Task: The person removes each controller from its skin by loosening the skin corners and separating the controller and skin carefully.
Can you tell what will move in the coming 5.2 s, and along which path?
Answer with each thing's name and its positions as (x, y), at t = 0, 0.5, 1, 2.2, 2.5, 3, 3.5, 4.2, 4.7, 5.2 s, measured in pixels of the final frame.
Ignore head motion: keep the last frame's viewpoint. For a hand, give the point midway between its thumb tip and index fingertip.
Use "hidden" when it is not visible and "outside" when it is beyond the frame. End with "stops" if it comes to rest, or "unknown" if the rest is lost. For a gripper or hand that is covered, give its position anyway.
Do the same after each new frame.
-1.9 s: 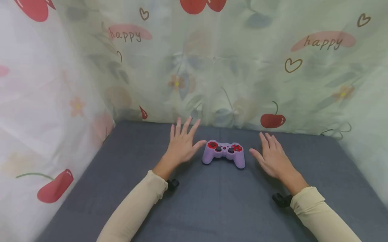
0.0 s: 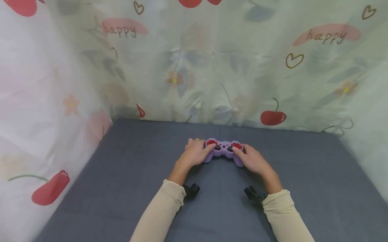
red game controller: (224, 147) (224, 146) (225, 140) (224, 138) (225, 138) (227, 143) (228, 145) (227, 148) stops
purple silicone controller skin: (224, 150) (224, 149) (225, 144) (225, 141) (227, 141) (228, 147) (229, 149) (227, 150) (226, 153) (225, 154)
left hand: (210, 143) (209, 142) (210, 136) (217, 132) (219, 132) (222, 137) (224, 141) (222, 145) (223, 149) (222, 149)
right hand: (235, 145) (236, 145) (237, 139) (235, 136) (236, 136) (233, 143) (234, 149) (234, 153) stops

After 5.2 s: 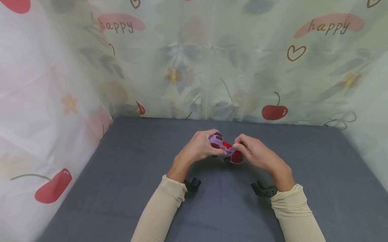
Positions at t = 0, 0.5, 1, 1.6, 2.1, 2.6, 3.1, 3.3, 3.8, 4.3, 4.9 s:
red game controller: (226, 147) (225, 146) (227, 146) (232, 140) (235, 142) (223, 130) (221, 128) (221, 129) (214, 125) stops
purple silicone controller skin: (226, 150) (227, 150) (229, 149) (233, 144) (236, 147) (226, 134) (224, 132) (225, 133) (219, 130) stops
left hand: (223, 145) (222, 146) (224, 142) (227, 136) (231, 137) (217, 125) (215, 124) (216, 125) (209, 123) stops
right hand: (233, 148) (237, 147) (238, 147) (252, 138) (260, 140) (249, 139) (242, 141) (243, 141) (233, 135) (234, 132) (238, 134)

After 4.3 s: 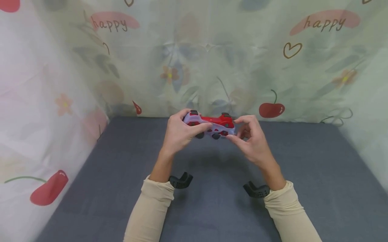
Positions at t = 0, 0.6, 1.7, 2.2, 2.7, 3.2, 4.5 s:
red game controller: (210, 124) (210, 124) (222, 126) (229, 133) (227, 135) (230, 140) (228, 141)
purple silicone controller skin: (214, 129) (213, 130) (223, 131) (229, 138) (227, 139) stops
left hand: (204, 121) (204, 121) (215, 121) (222, 132) (218, 132) (217, 131) (211, 123)
right hand: (230, 130) (235, 133) (235, 126) (237, 127) (234, 130) (236, 135) (234, 139)

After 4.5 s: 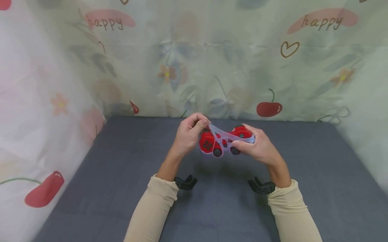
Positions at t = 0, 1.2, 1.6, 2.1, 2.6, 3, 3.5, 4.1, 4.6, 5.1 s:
red game controller: (226, 141) (231, 137) (233, 135) (236, 134) (238, 132) (239, 129) (233, 132) (231, 130) (233, 129) (235, 127)
purple silicone controller skin: (224, 141) (230, 140) (232, 138) (235, 137) (238, 136) (239, 134) (233, 135) (232, 134) (234, 133) (235, 131)
left hand: (208, 123) (211, 126) (210, 125) (213, 128) (217, 133) (218, 131) (216, 129) (223, 130) stops
right hand: (232, 138) (239, 134) (241, 131) (245, 128) (249, 124) (250, 122) (244, 123) (243, 122) (246, 123) (246, 122)

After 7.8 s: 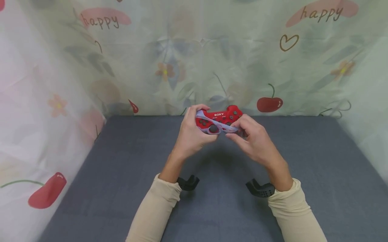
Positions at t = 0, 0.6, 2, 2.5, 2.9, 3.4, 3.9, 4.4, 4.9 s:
red game controller: (219, 120) (217, 118) (209, 114) (213, 117) (217, 120) (219, 121) (227, 126) (231, 126) (229, 131)
purple silicone controller skin: (221, 127) (220, 128) (212, 121) (215, 124) (219, 128) (221, 128) (228, 132) (231, 134) (230, 140)
left hand: (212, 121) (209, 119) (202, 116) (205, 119) (209, 122) (211, 123) (222, 128) (224, 135) (221, 142)
right hand: (229, 135) (228, 138) (236, 117) (234, 123) (238, 131) (243, 127) (239, 116) (241, 115) (239, 118)

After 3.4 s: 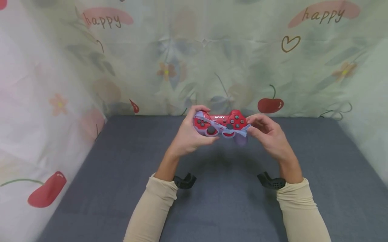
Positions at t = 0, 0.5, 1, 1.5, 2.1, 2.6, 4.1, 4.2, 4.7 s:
red game controller: (220, 122) (229, 127) (232, 127) (230, 132) (230, 133) (230, 133) (239, 122) (240, 122) (242, 119)
purple silicone controller skin: (222, 128) (229, 133) (232, 134) (231, 141) (231, 142) (233, 141) (239, 134) (240, 134) (242, 131)
left hand: (212, 123) (223, 128) (225, 135) (222, 143) (222, 142) (222, 148) (226, 136) (225, 136) (232, 132)
right hand: (244, 127) (240, 116) (243, 115) (240, 119) (239, 119) (239, 121) (252, 115) (254, 115) (257, 114)

